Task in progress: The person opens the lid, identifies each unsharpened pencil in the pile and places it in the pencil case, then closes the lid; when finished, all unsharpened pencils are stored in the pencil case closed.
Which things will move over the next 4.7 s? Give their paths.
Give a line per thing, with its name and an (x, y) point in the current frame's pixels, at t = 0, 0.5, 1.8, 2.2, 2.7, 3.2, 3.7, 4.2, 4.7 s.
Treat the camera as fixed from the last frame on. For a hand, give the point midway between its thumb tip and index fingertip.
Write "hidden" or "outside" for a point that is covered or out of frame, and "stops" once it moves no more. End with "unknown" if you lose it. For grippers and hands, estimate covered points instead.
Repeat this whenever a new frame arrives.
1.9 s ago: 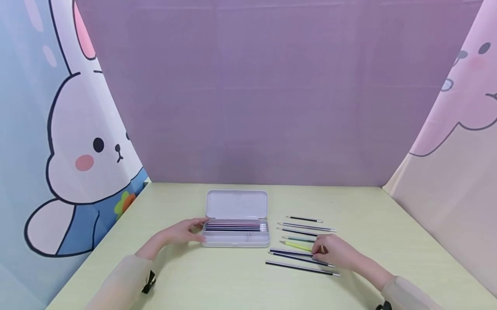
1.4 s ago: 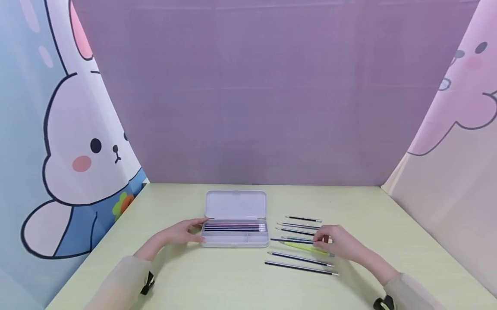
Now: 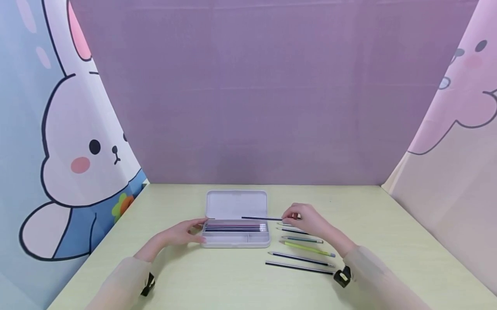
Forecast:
dark striped unsharpened pencil: (273, 219) (255, 217) (236, 223) stops
right hand: (281, 221) (264, 218) (244, 223) (242, 225) (242, 224) (248, 221) (263, 225) (277, 231) (296, 246)

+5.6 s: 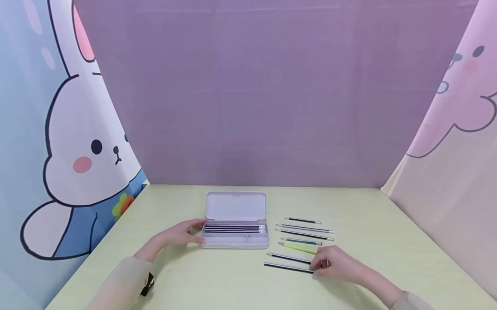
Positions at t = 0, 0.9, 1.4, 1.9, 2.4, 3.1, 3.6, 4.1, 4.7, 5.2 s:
dark striped unsharpened pencil: (301, 270) (301, 260) (296, 242) (284, 231) (272, 224) (250, 220) (240, 221) (236, 225) (235, 228) (235, 229)
right hand: (310, 274) (314, 263) (308, 246) (295, 235) (283, 227) (263, 222) (252, 222) (247, 225) (244, 228) (244, 230)

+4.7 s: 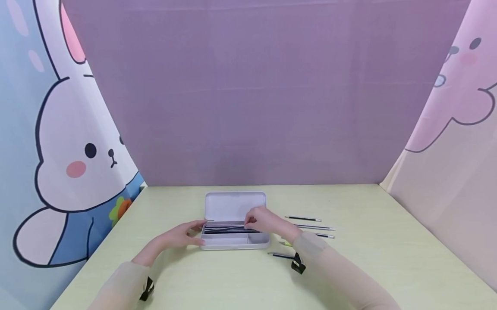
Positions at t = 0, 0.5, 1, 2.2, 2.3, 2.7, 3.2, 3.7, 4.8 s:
right hand: (243, 228) (243, 230) (244, 230) (253, 196) (255, 196) (259, 198) (262, 208) (258, 228) (258, 229)

